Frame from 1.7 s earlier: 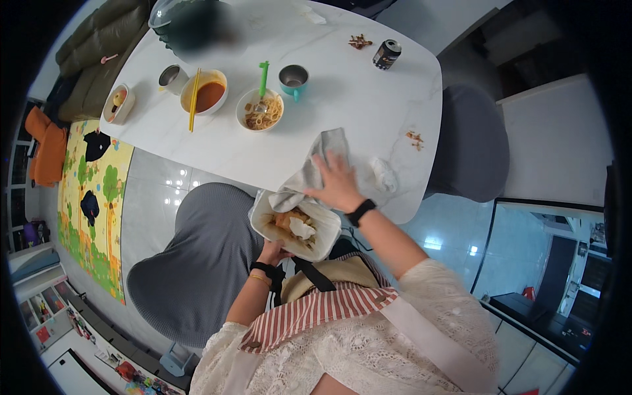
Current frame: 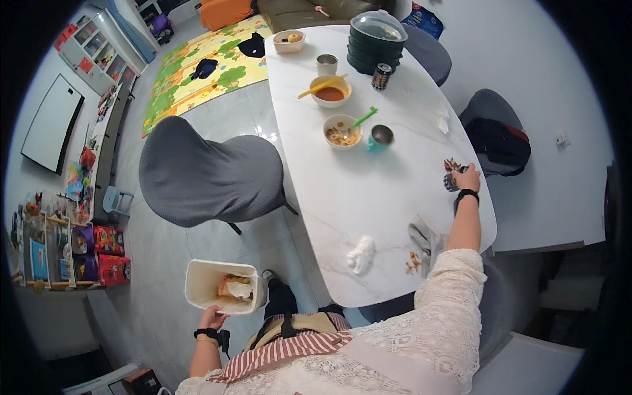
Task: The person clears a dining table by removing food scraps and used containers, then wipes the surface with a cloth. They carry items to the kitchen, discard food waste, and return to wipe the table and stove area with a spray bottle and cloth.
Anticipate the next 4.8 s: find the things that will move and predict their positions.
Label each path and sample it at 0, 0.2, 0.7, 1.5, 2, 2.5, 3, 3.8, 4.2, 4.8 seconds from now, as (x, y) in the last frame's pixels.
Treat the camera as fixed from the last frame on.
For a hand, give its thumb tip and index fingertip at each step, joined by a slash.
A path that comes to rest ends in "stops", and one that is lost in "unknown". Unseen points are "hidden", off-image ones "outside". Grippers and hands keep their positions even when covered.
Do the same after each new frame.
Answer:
small white waste bin: (225, 287) (200, 285) (171, 296) (173, 289) (174, 288) (177, 288) (174, 314) (231, 387) outside (321, 375)
black drink can: (455, 180) (448, 132) (398, 94) (400, 95) (379, 78) hidden hidden (119, 218) (145, 352) outside
left hand: (219, 309)/(224, 305) (194, 305)/(199, 302) (176, 313)/(177, 309) (177, 307)/(179, 304) (177, 304)/(183, 303) (185, 303)/(186, 300) (183, 324)/(182, 322) (243, 384)/(243, 384) outside (314, 367)/(315, 364)
right hand: (452, 171)/(469, 164) (453, 125)/(470, 123) (404, 84)/(414, 81) (395, 86)/(402, 80) (391, 84)/(402, 75) (330, 78)/(339, 63) (249, 80)/(251, 57) (107, 225)/(109, 206) (142, 362)/(132, 350) outside

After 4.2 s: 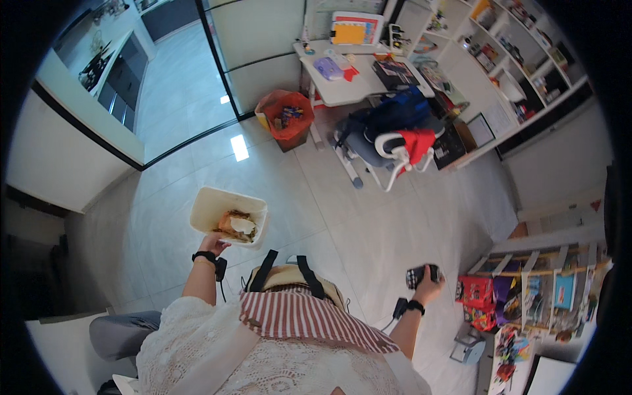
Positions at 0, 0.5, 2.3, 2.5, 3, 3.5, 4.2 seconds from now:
small white waste bin: (229, 217) (210, 264) (395, 353) (403, 343) (396, 335) (392, 342) (399, 361)
black drink can: (422, 276) (357, 111) hidden hidden hidden hidden hidden
left hand: (221, 234)/(223, 229) (215, 284)/(216, 282) (400, 340)/(397, 339) (402, 331)/(402, 331) (394, 326)/(392, 328) (384, 336)/(384, 331) (400, 361)/(398, 356)
right hand: (428, 266)/(441, 274) (357, 107)/(371, 105) (122, 389)/(119, 381) outside unknown

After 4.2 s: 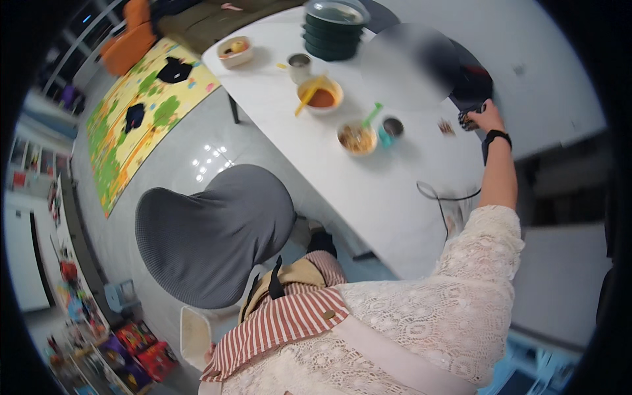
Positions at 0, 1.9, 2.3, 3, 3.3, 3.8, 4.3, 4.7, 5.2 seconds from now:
small white waste bin: (202, 337) (324, 350) (307, 354) (340, 320) (370, 304) (394, 300) (413, 285) (425, 260) (437, 242)
gray covered dining chair: (453, 241) (453, 241) (453, 241) (453, 241) (453, 241) (461, 239) (485, 262) (495, 277) (489, 260)
left hand: (203, 340)/(207, 339) (307, 358)/(306, 355) (296, 364)/(296, 355) (326, 334)/(328, 326) (358, 320)/(359, 313) (389, 317)/(389, 311) (408, 301)/(407, 294) (425, 272)/(421, 264) (434, 253)/(429, 251)
right hand: (470, 113)/(484, 104) outside outside (450, 341)/(446, 346) (496, 293)/(488, 300) (494, 251)/(494, 249) (518, 284)/(519, 285) (531, 251)/(535, 249) (454, 199)/(451, 178)

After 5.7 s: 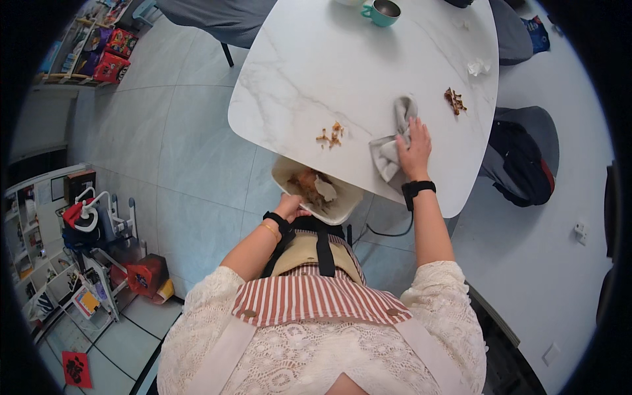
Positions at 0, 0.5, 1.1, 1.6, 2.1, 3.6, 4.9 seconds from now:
small white waste bin: (318, 191) (316, 190) (311, 190) (315, 190) (310, 189) (424, 217) (458, 162)
gray wiping cloth: (395, 141) (338, 133) (352, 157) (368, 136) (312, 189) (507, 95) (461, 13)
small pile of light brown food scraps: (331, 135) (325, 137) (315, 148) (315, 148) hidden hidden hidden
left hand: (303, 200)/(304, 193) (299, 200)/(299, 189) (294, 200)/(296, 186) (297, 200)/(296, 191) (296, 199)/(300, 185) (425, 231)/(418, 224) (456, 181)/(452, 177)
right hand: (401, 140)/(408, 119) (352, 142)/(344, 116) (374, 136)/(370, 129) (369, 136)/(382, 125) (326, 193)/(313, 176) (503, 90)/(500, 78) (463, 13)/(455, 5)

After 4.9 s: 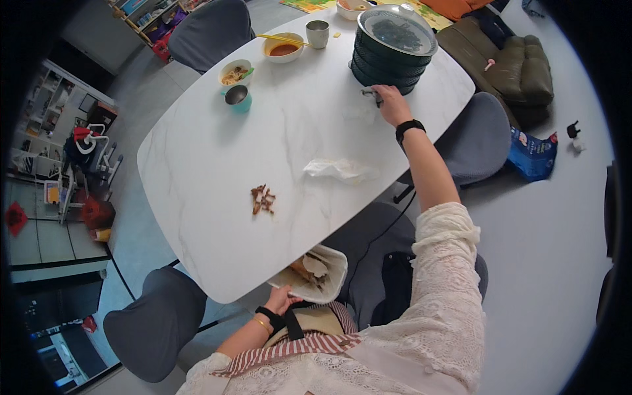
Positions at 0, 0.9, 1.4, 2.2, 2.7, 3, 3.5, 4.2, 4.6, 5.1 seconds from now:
small white waste bin: (311, 273) (318, 265) (318, 266) (306, 283) (310, 282) (310, 281) (302, 285) (305, 282) stops
gray wiping cloth: (371, 98) (371, 150) (327, 181) (360, 102) (274, 144) (269, 217) (280, 249) (276, 257) (365, 178) (292, 223)
pile of dark brown bones: (262, 199) (262, 199) (262, 199) (262, 199) (262, 199) (259, 246) hidden hidden hidden hidden
crumpled white tissue: (336, 170) (336, 170) (336, 170) (287, 275) (293, 267) (293, 269) (291, 272) (297, 270) stops
right hand: (385, 101)/(374, 89) (383, 161)/(370, 140) (349, 188)/(332, 168) (366, 106)/(359, 95) (284, 148)/(271, 144) (281, 226)/(263, 226) (296, 244)/(288, 241) (288, 254)/(279, 252) (372, 182)/(362, 170) (311, 222)/(299, 213)

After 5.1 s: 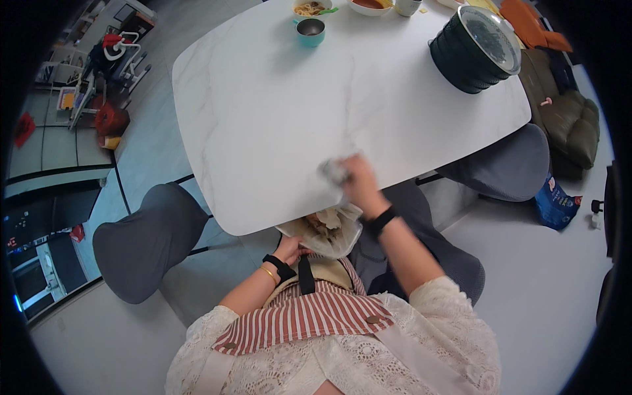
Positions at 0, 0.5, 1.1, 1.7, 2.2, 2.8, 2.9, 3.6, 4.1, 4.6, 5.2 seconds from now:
small white waste bin: (322, 230) (312, 238) (312, 227) (302, 230) (271, 235) (195, 218) (182, 208) (141, 120) (149, 73) (142, 70) (129, 105)
gray wiping cloth: (334, 172) (372, 88) (393, 174) (302, 218) (302, 153) (313, 151) (313, 151) (313, 151) (313, 151) hidden hidden
crumpled white tissue: (329, 218) (318, 227) (318, 221) (288, 225) (266, 228) (193, 210) (183, 201) (139, 119) (145, 74) (135, 70) (126, 111)
white noodle bowl with green utensil: (311, 8) (311, 8) (311, 8) (311, 8) (311, 8) (311, 8) (311, 8) (311, 8) (311, 8) (371, 29) (218, 4)
left hand: (304, 236)/(306, 230) (295, 248)/(297, 244) (295, 238)/(299, 232) (291, 239)/(294, 229) (264, 253)/(269, 245) (188, 238)/(192, 228) (177, 228)/(181, 219) (134, 141)/(136, 141) (138, 89)/(142, 87) (131, 84)/(133, 83) (130, 116)/(131, 115)
right hand: (350, 177)/(341, 164) (375, 96)/(368, 88) (400, 184)/(396, 171) (314, 221)/(307, 212) (302, 174)/(294, 156) (274, 202)/(281, 188) (275, 204)/(281, 191) (218, 109)/(227, 105) (312, 16)/(316, 26) (372, 43)/(378, 46) (238, 8)/(243, 11)

